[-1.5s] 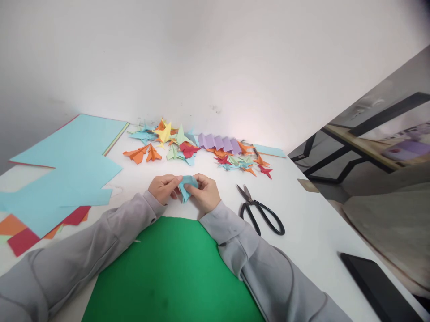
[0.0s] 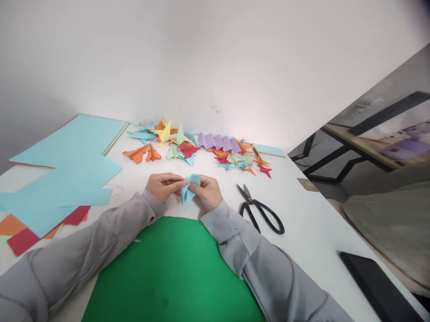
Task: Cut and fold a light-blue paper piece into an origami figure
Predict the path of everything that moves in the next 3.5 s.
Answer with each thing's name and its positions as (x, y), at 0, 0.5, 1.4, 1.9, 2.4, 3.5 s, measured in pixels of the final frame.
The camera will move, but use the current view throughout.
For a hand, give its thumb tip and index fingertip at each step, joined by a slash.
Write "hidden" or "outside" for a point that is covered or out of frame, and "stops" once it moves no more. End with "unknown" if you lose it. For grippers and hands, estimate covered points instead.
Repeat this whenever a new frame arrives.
left hand: (188, 183)/(185, 180) (188, 186)/(185, 178) (188, 188)/(182, 182) (182, 184)/(182, 183) (185, 187)/(188, 187) (190, 192)/(190, 195)
right hand: (185, 184)/(187, 184) (186, 181)/(186, 182) (185, 187)/(184, 182) (182, 188)/(184, 183) (181, 190)/(181, 187) (179, 193)/(177, 188)

